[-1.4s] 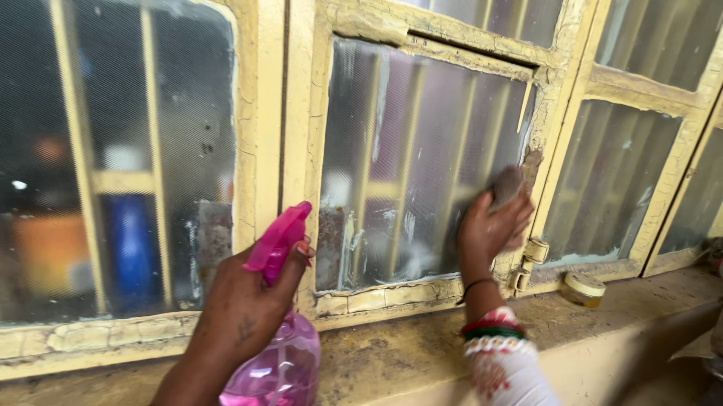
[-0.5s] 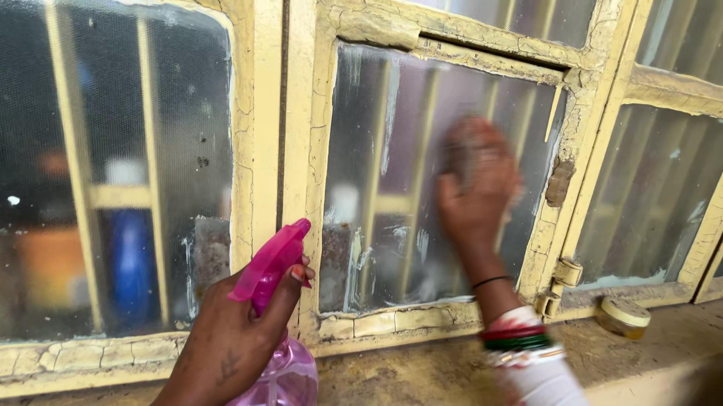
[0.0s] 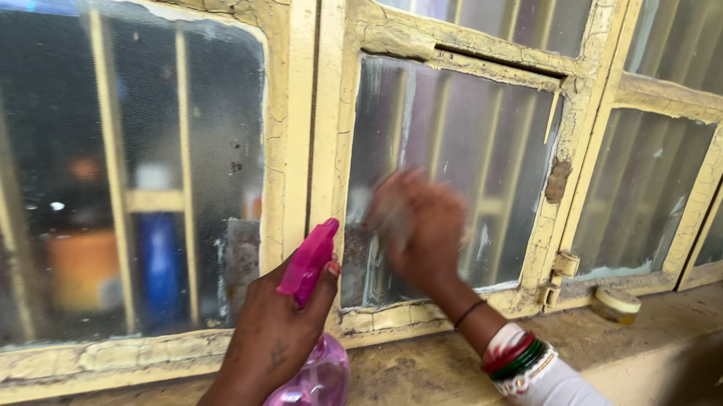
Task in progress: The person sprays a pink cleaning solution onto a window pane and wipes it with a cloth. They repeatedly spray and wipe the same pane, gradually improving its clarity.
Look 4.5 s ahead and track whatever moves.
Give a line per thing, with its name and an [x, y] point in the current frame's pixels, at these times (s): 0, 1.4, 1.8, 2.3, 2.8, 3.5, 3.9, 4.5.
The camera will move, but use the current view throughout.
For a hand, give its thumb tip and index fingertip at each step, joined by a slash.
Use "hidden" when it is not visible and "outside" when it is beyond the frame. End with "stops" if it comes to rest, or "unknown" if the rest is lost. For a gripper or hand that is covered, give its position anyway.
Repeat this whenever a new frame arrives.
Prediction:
pink spray bottle: [307, 333] [325, 325] [326, 326] [321, 325] [324, 329] [322, 329] stops
grey-brown wiping cloth: [404, 214] [523, 127] [507, 189] [472, 193] [391, 243] [454, 212] [469, 207] [391, 258]
left hand: [339, 265]/[327, 274] [351, 264]/[334, 274] [354, 266]/[339, 257] [343, 274]/[339, 266] [348, 272]/[337, 281] [347, 273]/[333, 292] [335, 274]/[330, 292] [344, 272]/[338, 284]
right hand: [394, 229]/[405, 185] [500, 145]/[525, 103] [484, 185]/[523, 177] [455, 206]/[482, 164] [363, 265]/[361, 220] [438, 225]/[453, 181] [453, 218]/[470, 187] [369, 281]/[364, 235]

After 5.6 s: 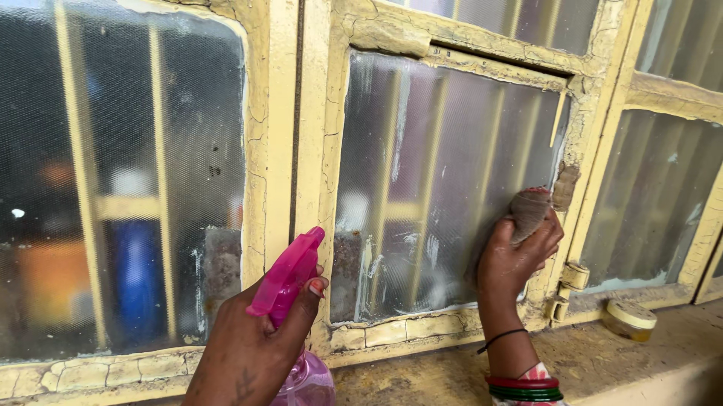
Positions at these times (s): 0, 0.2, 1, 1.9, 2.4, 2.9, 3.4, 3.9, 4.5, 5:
pink spray bottle: [291, 343] [294, 344] [289, 344] [284, 340] [280, 339] [283, 332] [288, 329] [285, 337] [274, 332] [274, 337]
grey-brown wiping cloth: [529, 219] [454, 223] [414, 237] [365, 260] [514, 214] [507, 133] [370, 140] [525, 152] [393, 107] [374, 227]
left hand: [319, 281]/[311, 293] [317, 283]/[310, 300] [314, 283]/[308, 300] [305, 282]/[308, 283] [310, 279]/[300, 286] [305, 285]/[308, 279] [309, 285]/[304, 267] [314, 273]/[302, 285] [305, 281]/[304, 262] [304, 285]/[297, 274]
right hand: [508, 216]/[543, 199] [437, 232]/[464, 192] [398, 247]/[414, 205] [354, 292]/[333, 239] [493, 224]/[519, 206] [485, 151]/[493, 121] [342, 171]/[351, 86] [503, 158]/[521, 136] [366, 144]/[358, 71] [357, 251]/[328, 212]

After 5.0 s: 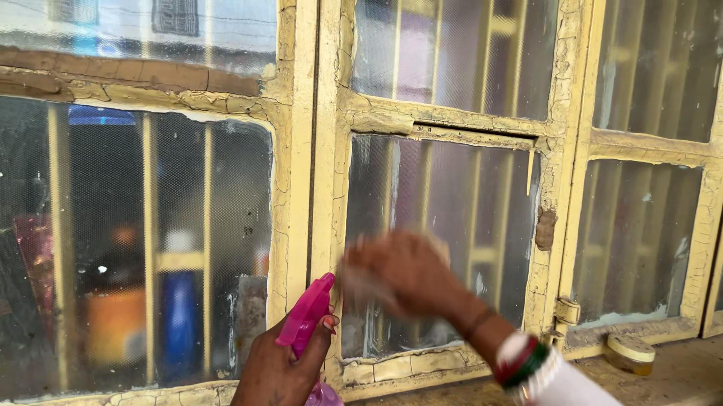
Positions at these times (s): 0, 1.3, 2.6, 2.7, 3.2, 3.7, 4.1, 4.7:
pink spray bottle: [307, 367] [308, 365] outside outside outside outside outside [261, 368]
grey-brown wiping cloth: [386, 271] [417, 181] [413, 284] [455, 219] [391, 353] [424, 183] [382, 350] [405, 193]
left hand: [331, 321]/[324, 313] [332, 313]/[330, 318] [393, 326]/[380, 325] [390, 328]/[372, 352] [366, 347]/[356, 346] [338, 353]/[326, 372] [293, 336]/[282, 340] [400, 157]/[371, 93]
right hand: [373, 292]/[348, 260] [397, 205]/[411, 152] [383, 304]/[373, 258] [446, 239]/[438, 206] [369, 386]/[343, 354] [398, 192]/[430, 153] [369, 388]/[341, 336] [355, 211]/[360, 151]

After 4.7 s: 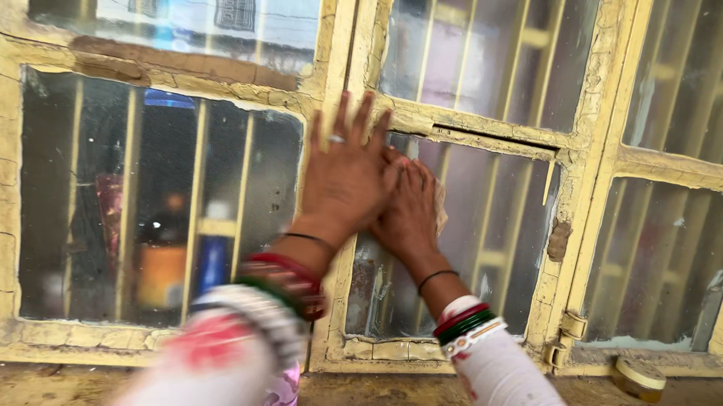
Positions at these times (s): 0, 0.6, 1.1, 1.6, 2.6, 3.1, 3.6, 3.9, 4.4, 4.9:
grey-brown wiping cloth: [413, 194] [518, 201] [544, 202] [491, 247] [451, 247] [506, 186] [506, 260] [478, 242] [445, 323] [454, 275]
left hand: [407, 160]/[388, 104] [423, 201]/[411, 156] [422, 218]/[411, 173] [422, 219]/[414, 178] [417, 227]/[410, 183] [422, 232]/[420, 188] [420, 232]/[423, 188] [418, 235]/[422, 191] [418, 227]/[421, 186] [421, 228]/[421, 188]
right hand: [368, 206]/[376, 153] [492, 192]/[537, 169] [518, 203]/[558, 183] [481, 257]/[479, 220] [427, 255]/[432, 215] [494, 203]/[506, 158] [482, 264]/[521, 254] [465, 257]/[469, 218] [438, 335]/[409, 313] [430, 290]/[429, 253]

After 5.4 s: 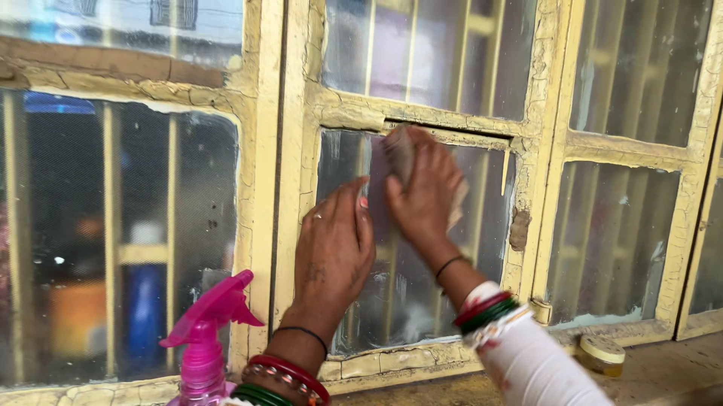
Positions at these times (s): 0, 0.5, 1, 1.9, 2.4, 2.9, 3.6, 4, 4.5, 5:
grey-brown wiping cloth: [418, 167] [367, 220] [353, 332] [364, 179] [511, 184] [372, 184] [414, 183] [360, 245] [440, 167] [355, 346]
left hand: [360, 208]/[360, 181] [321, 163]/[320, 135] [323, 155]/[323, 124] [325, 139]/[332, 87] [324, 135]/[334, 86] [326, 140]/[331, 90] [325, 144]/[326, 89] [321, 147]/[329, 95] [315, 161]/[330, 102] [321, 159]/[322, 106]
right hand: [385, 177]/[403, 134] [346, 242]/[328, 198] [337, 372]/[308, 358] [339, 201]/[351, 142] [482, 176]/[520, 161] [350, 203]/[364, 145] [390, 196]/[418, 151] [345, 265]/[337, 220] [416, 177]/[436, 138] [351, 369]/[314, 349]

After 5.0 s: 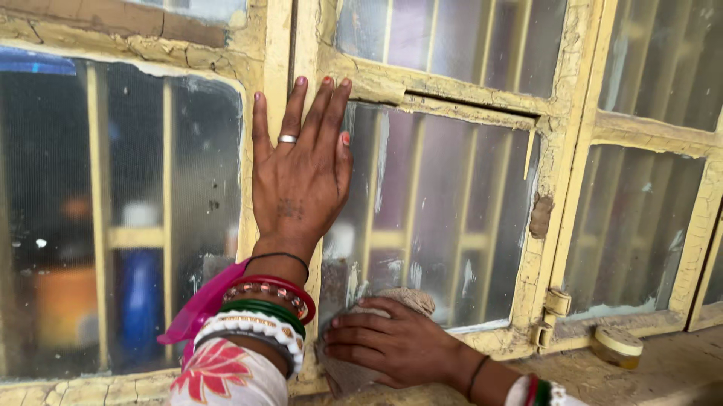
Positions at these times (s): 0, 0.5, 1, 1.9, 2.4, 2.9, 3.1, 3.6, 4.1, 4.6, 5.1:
grey-brown wiping cloth: [371, 338] [386, 202] [480, 185] [496, 155] [382, 168] [492, 157] [532, 192] [375, 222] [537, 163] [380, 151] [386, 272]
left hand: [340, 139]/[343, 78] [339, 134]/[329, 74] [342, 139]/[335, 78] [352, 142]/[345, 82] [345, 143]/[337, 87] [350, 140]/[346, 91] [353, 142]/[350, 93] [347, 141]/[344, 98] [347, 144]/[344, 97] [340, 141]/[333, 94] [342, 144]/[343, 102]
right hand: [365, 361]/[328, 341] [353, 217]/[353, 161] [464, 198]/[478, 163] [476, 172]/[509, 130] [352, 175]/[376, 133] [473, 169]/[503, 126] [511, 202]/[544, 170] [337, 234]/[362, 177] [513, 168]/[552, 143] [340, 152]/[344, 106] [399, 296]/[342, 265]

